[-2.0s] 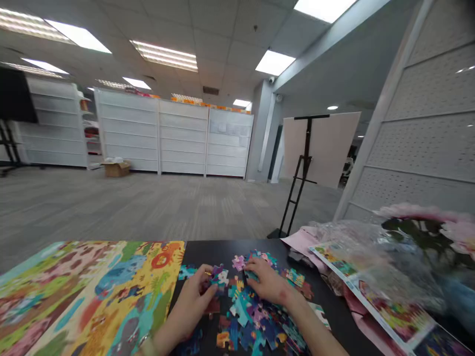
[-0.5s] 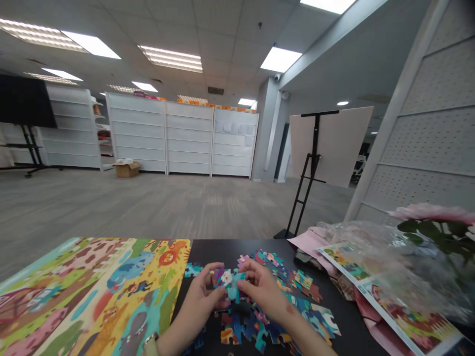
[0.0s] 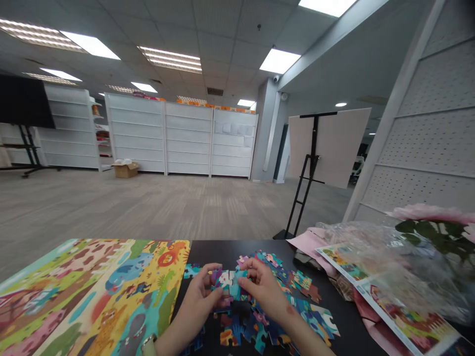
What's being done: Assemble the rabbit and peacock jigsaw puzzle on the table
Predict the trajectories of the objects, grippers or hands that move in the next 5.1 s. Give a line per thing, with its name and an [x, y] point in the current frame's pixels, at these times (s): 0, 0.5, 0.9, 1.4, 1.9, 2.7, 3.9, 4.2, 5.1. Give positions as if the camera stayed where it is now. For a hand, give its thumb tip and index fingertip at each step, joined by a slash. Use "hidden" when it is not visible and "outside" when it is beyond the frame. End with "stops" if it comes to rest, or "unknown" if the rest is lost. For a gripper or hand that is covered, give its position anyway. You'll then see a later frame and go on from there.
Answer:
purple puzzle piece with white rabbit head: [220, 279] [223, 280] [220, 279] [220, 276] [223, 283] [223, 282] outside outside outside
light teal puzzle piece with rabbit ears: hidden hidden hidden hidden hidden [265, 265] [253, 329] [247, 340] [237, 345]
left hand: [227, 287]/[221, 269] [227, 286]/[222, 269] [225, 283]/[220, 267] [225, 285]/[221, 268] [231, 292]/[225, 274] [228, 292]/[224, 273] outside/[247, 339] outside/[241, 334] outside/[233, 333]
right hand: [236, 278]/[242, 273] [236, 278]/[242, 274] [244, 268]/[248, 266] [266, 286]/[254, 277] [268, 287]/[258, 278] [273, 278]/[268, 278] [262, 352]/outside outside outside

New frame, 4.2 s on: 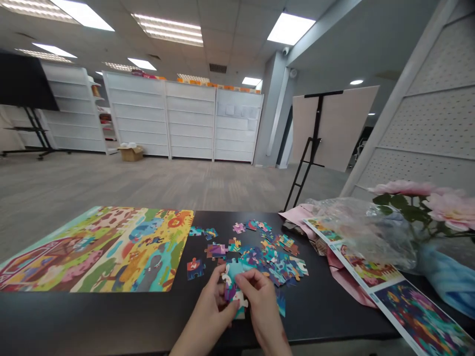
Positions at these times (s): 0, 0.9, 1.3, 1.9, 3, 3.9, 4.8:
purple puzzle piece with white rabbit head: [235, 295] [230, 310] [222, 317] [214, 324] [225, 313] stops
light teal puzzle piece with rabbit ears: [237, 272] [229, 276] [219, 287] [217, 293] [221, 288] stops
puzzle piece with white rabbit body: [300, 267] [300, 267] [300, 267] [300, 267] [300, 267] [300, 267] [309, 292]
left hand: [245, 298]/[232, 268] [232, 286]/[226, 267] [211, 319]/[220, 302] [213, 329]/[217, 318] [197, 304]/[211, 288] unknown
right hand: [237, 275]/[239, 282] [230, 286]/[234, 283] [223, 306]/[223, 302] [278, 262]/[274, 254] [242, 286]/[237, 288] [274, 288]/[263, 278] [316, 296]/[309, 284]

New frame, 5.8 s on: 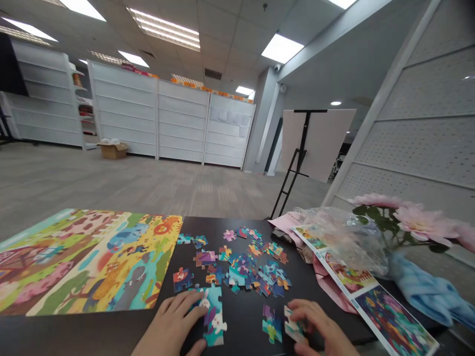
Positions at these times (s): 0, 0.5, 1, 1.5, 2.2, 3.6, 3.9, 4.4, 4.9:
puzzle piece with white rabbit body: [294, 325] [230, 325] [233, 327] stops
turquoise puzzle piece with white patch: [237, 276] [237, 276] [237, 268] [237, 273] [206, 325] [198, 354] [198, 341] stops
left hand: [197, 338]/[209, 311] [193, 343]/[211, 311] [194, 343]/[207, 316] [188, 320]/[193, 321] [187, 346]/[208, 304] outside/[201, 344] [185, 353]/[201, 339] [182, 352]/[198, 342] [181, 351]/[197, 344]
right hand: [295, 341]/[287, 322] [240, 339]/[228, 343] [242, 290]/[234, 274] [244, 280]/[236, 270] [214, 346]/[204, 323] outside/[200, 344] [215, 351]/[201, 344] [216, 349]/[202, 344] [219, 341]/[204, 343]

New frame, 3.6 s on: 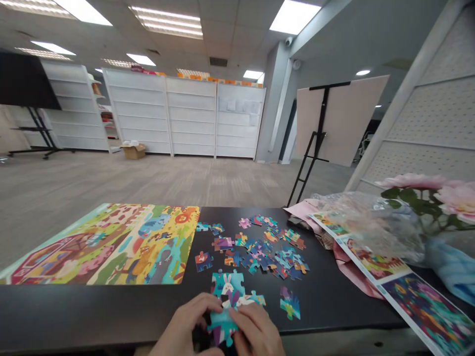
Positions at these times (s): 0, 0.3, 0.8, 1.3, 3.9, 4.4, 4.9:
turquoise puzzle piece with white patch: [223, 324] [222, 314] [222, 315] [221, 312] hidden hidden [197, 293]
left hand: [224, 354]/[224, 316] [211, 323]/[224, 312] [209, 321]/[222, 315] [208, 321]/[221, 316] unknown
right hand: [240, 329]/[224, 317] [238, 323]/[225, 317] [239, 321]/[226, 316] [241, 315]/[228, 316] [284, 282]/[283, 273] [291, 273]/[287, 264] [307, 263]/[306, 255]

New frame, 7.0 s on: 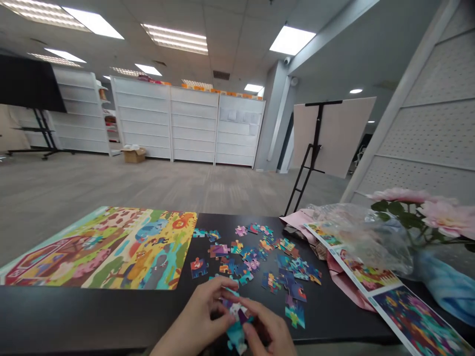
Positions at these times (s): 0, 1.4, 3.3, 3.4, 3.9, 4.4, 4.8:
purple and green puzzle piece: [295, 312] [295, 312] [295, 312] [295, 312] [290, 335] [269, 318] [254, 311]
purple, white and teal puzzle piece: [237, 318] [232, 301] hidden hidden hidden hidden hidden
left hand: [235, 316]/[238, 291] [212, 344]/[224, 314] unknown

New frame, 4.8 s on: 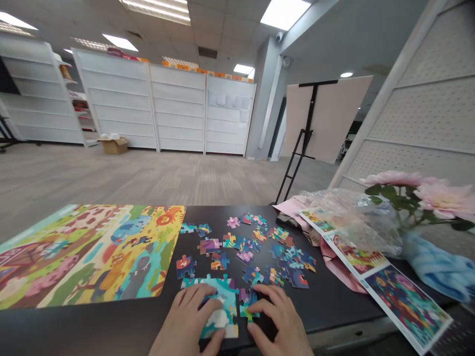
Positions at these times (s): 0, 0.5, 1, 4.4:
purple and green puzzle piece: [249, 304] [243, 289] [239, 291] [234, 287]
blue and orange puzzle piece: [274, 277] [274, 277] [274, 277] [261, 297]
left hand: [215, 326]/[223, 308] [219, 327]/[226, 303] [220, 329]/[225, 304] [227, 313]/[234, 284]
right hand: [253, 322]/[248, 314] [252, 306]/[244, 299] [254, 309]/[241, 302] [275, 304]/[270, 300]

